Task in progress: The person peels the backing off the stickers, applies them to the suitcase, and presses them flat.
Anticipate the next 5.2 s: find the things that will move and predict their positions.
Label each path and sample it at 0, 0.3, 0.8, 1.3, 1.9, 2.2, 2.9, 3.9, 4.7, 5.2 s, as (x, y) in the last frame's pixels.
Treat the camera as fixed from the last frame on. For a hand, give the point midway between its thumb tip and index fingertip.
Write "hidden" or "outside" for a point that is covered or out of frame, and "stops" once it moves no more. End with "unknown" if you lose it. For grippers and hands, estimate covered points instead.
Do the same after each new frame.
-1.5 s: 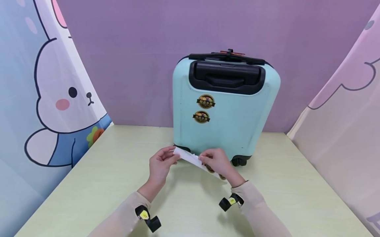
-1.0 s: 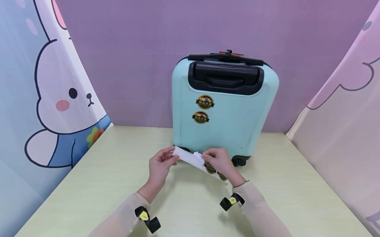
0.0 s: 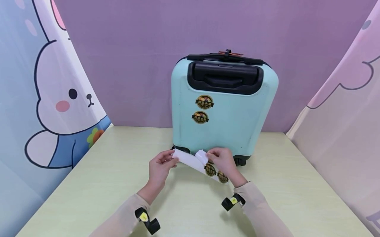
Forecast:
white sticker backing sheet: (200, 165) (199, 167) (199, 168) (200, 170) (201, 174) (202, 175) (203, 178) stops
round gold and black sticker: (202, 157) (203, 157) (206, 156) (208, 155) (209, 154) (209, 153) (208, 147) (204, 151) (200, 155) (200, 156)
round gold and black sticker: (210, 170) (209, 171) (209, 172) (209, 175) (209, 178) (209, 179) (210, 184) stops
left hand: (175, 155) (174, 156) (173, 157) (172, 159) (172, 163) (172, 165) (169, 165) (185, 155) (193, 158) (192, 159)
right hand: (205, 155) (207, 155) (209, 154) (212, 153) (213, 153) (212, 152) (212, 150) (205, 157) (201, 164) (200, 167)

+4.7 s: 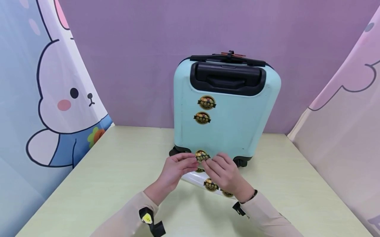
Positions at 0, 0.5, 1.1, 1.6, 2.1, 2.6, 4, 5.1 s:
round gold and black sticker: (202, 156) (201, 157) (203, 159) (201, 158) (202, 157) (203, 157) (199, 153) (198, 138)
left hand: (195, 159) (194, 159) (194, 160) (192, 159) (192, 158) (193, 157) (191, 152) (190, 141)
right hand: (203, 164) (202, 167) (202, 169) (207, 165) (211, 159) (210, 156) (205, 153) (205, 142)

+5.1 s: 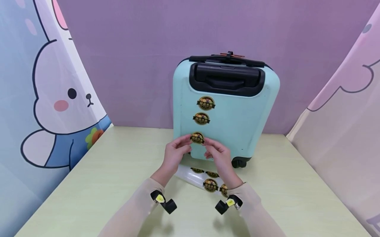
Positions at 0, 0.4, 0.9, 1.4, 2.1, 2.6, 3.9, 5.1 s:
left hand: (189, 142) (190, 139) (191, 138) (191, 138) (189, 138) (188, 138) (182, 138) (181, 138)
right hand: (204, 143) (204, 140) (203, 139) (202, 139) (206, 139) (207, 140) (199, 132) (195, 136)

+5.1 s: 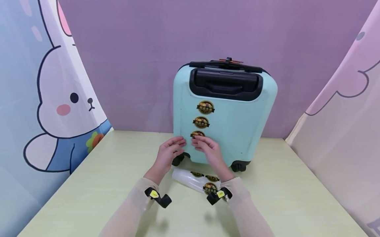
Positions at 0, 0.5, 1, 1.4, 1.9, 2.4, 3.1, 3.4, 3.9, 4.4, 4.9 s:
left hand: (181, 141) (182, 143) (183, 150) (185, 160) (190, 175) (190, 184) (188, 177) (189, 175) (190, 176) (197, 179) (197, 181)
right hand: (195, 139) (203, 135) (209, 133) (210, 142) (210, 155) (212, 169) (217, 176) (218, 178) (216, 183) stops

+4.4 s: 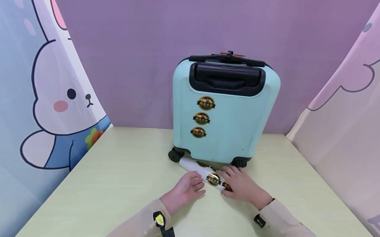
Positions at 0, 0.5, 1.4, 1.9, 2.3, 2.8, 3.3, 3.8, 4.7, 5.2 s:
white sticker backing sheet: (205, 173) (205, 173) (203, 174) (201, 172) (199, 167) (196, 170) (194, 173) (194, 173) (198, 176) (200, 174)
round gold and black sticker: (214, 179) (214, 179) (211, 179) (210, 176) (209, 173) (207, 173) (207, 174) (207, 174) (210, 176) (211, 174)
left hand: (198, 176) (197, 178) (205, 181) (204, 178) stops
right hand: (218, 182) (219, 180) (216, 181) (213, 179) (209, 178) (207, 176) (209, 176) (209, 177) (212, 177) (215, 174)

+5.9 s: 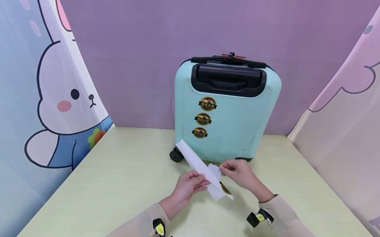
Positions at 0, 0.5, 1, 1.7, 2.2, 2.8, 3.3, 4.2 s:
white sticker backing sheet: (203, 170) (203, 169) (198, 172) (198, 175) (196, 182) (200, 181) stops
round gold and black sticker: (214, 171) (216, 171) (219, 168) (220, 169) (220, 168) (221, 167) (221, 163) (216, 160)
left hand: (203, 176) (203, 176) (201, 176) (199, 176) (199, 176) (200, 175) (200, 167) (204, 159)
right hand: (219, 171) (221, 169) (224, 167) (225, 166) (225, 166) (226, 165) (227, 162) (221, 160)

